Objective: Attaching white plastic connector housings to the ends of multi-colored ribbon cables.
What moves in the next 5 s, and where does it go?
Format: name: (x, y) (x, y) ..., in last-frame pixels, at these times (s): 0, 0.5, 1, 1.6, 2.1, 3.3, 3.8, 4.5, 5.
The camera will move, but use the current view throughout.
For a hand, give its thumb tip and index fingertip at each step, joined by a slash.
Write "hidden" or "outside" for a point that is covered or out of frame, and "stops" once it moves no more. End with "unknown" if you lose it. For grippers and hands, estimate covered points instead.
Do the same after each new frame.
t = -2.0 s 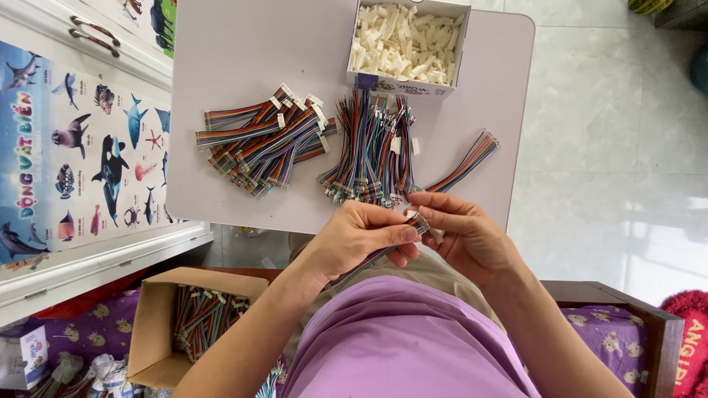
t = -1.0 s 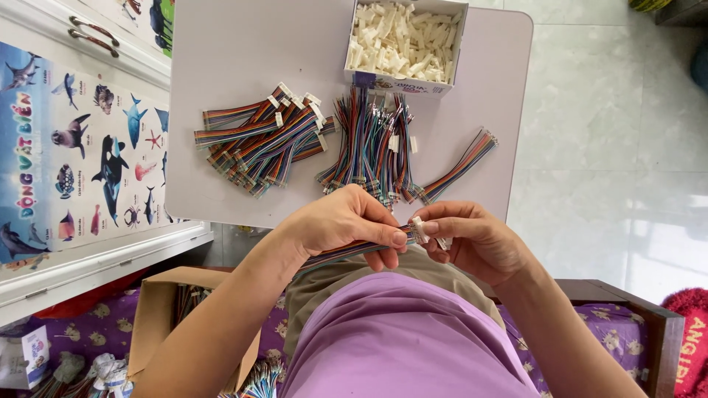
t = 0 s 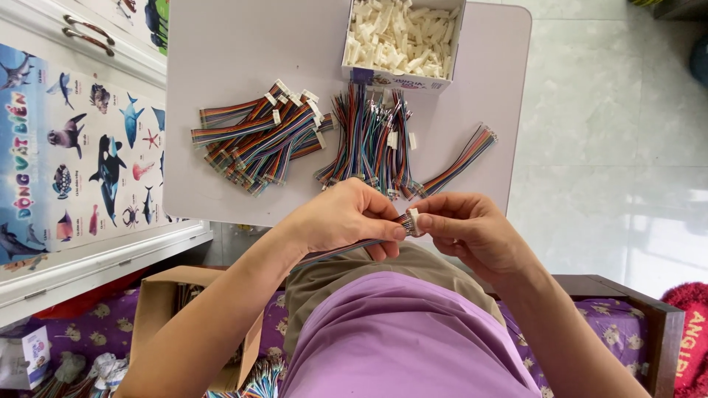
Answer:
multi-colored ribbon cable: (354, 245) (364, 239) (368, 226) (374, 208) (366, 205) (276, 161) stops
multi-colored ribbon cable: (459, 164) (459, 164) (459, 164) (459, 164) (459, 164) (428, 145) (395, 211) (400, 236) (395, 234)
white plastic connector housing: (415, 221) (409, 217) (409, 213) (412, 202) (394, 202) (321, 144) stops
left hand: (403, 231)/(401, 238) (404, 229)/(403, 236) (402, 220)/(406, 230) (399, 214)/(398, 220) (377, 198)/(374, 202) (436, 190)/(444, 189) (415, 166)/(427, 171) (430, 202)/(440, 206) (420, 196)/(433, 201)
right hand: (423, 218)/(412, 212) (415, 223)/(410, 216) (415, 215)/(408, 211) (415, 207)/(407, 202) (410, 196)/(403, 194) (432, 205)/(423, 213) (433, 225)/(418, 231) (440, 172)/(421, 181) (441, 170)/(422, 182)

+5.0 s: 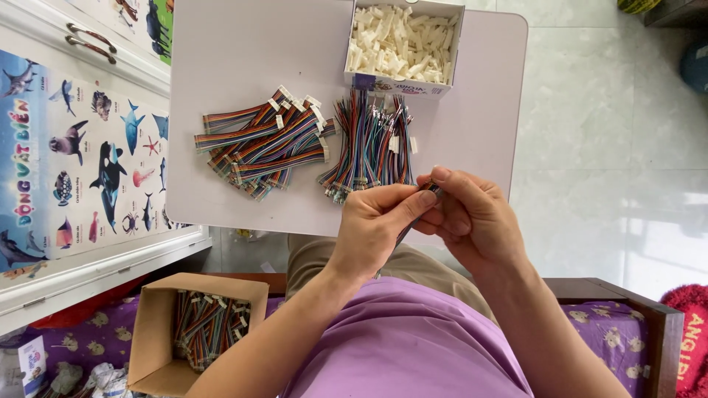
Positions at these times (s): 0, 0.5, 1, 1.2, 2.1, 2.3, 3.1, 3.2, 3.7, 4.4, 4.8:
multi-colored ribbon cable: (403, 232) (379, 224) (389, 247) (393, 245) (369, 244) (366, 243) (366, 243) (365, 244) (381, 235) (379, 215) (335, 193)
white plastic connector housing: hidden (445, 202) (426, 215) (423, 230) (430, 225) (430, 226) (423, 217) (422, 222) (415, 221) (415, 207) (374, 184)
left hand: (426, 196)/(438, 200) (403, 190)/(414, 194) (415, 228)/(424, 234) (422, 241)/(430, 241) (418, 230)/(414, 242) (418, 230)/(413, 241) (415, 227)/(412, 236) (415, 230)/(409, 239) (412, 231)/(399, 241) (406, 214)/(404, 227) (352, 181)/(358, 189)
right hand: (445, 170)/(426, 183) (454, 197)/(436, 161) (434, 222)/(414, 202) (433, 231)/(414, 219) (444, 219)/(431, 215) (443, 221)/(428, 215) (429, 216)/(419, 214) (426, 219)/(418, 217) (419, 224)/(412, 221) (424, 207)/(415, 202) (420, 210)/(410, 204)

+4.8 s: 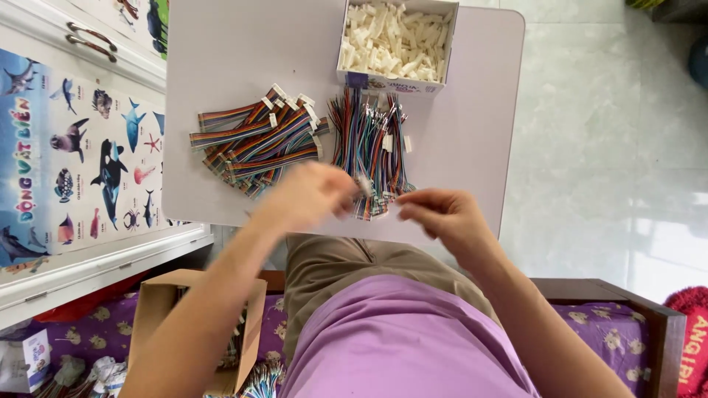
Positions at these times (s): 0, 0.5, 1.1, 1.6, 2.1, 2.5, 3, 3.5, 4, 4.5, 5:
multi-colored ribbon cable: (326, 193) (269, 169) stops
multi-colored ribbon cable: hidden hidden hidden (341, 158) (341, 153) (335, 146) (330, 158) (330, 183) (338, 228) (337, 224) (342, 226)
white plastic connector housing: (364, 185) (315, 148) stops
left hand: (341, 182)/(347, 190) (361, 195)/(336, 166) (345, 178)/(339, 176) (338, 178)/(330, 176) (338, 179)/(341, 180) (345, 192)/(360, 193) (345, 188)/(359, 187) (310, 126)/(330, 125) (362, 197)/(379, 192) (366, 197)/(378, 198) (369, 186)/(387, 196)
right hand: (409, 211)/(400, 205) (437, 202)/(428, 204) (364, 196)/(361, 186) (348, 200)/(347, 197) (352, 195)/(344, 203) (361, 200)/(353, 212) (357, 219)/(348, 226) (359, 246)/(348, 253) (396, 165)/(361, 178) (380, 163)/(360, 176) (381, 168)/(369, 174)

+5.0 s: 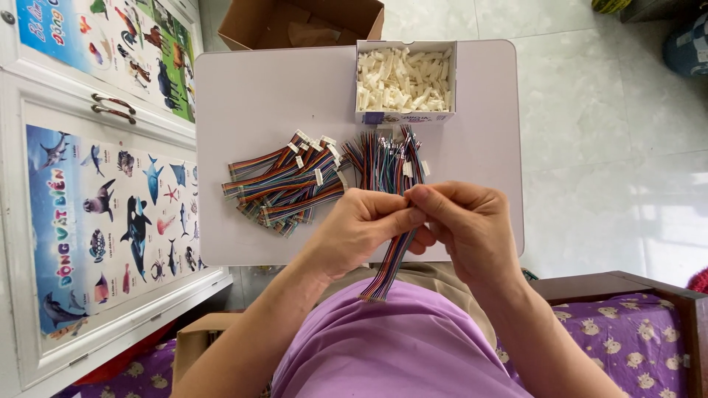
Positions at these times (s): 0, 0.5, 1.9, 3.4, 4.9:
multi-colored ribbon cable: (395, 249) (366, 236) (357, 253) (339, 245) hidden
white plastic connector housing: hidden (422, 209) (415, 232) (397, 229) hidden
open box of white connector housings: (405, 83) (405, 83) (405, 83) (405, 83) (420, 88)
left hand: (417, 211)/(431, 218) (391, 206)/(405, 210) (399, 238)/(398, 249) (392, 227)/(383, 239) (293, 191)/(276, 166)
right hand: (424, 193)/(412, 200) (431, 208)/(423, 169) (429, 230)/(412, 222) (400, 233)/(397, 230) (451, 133)/(440, 114)

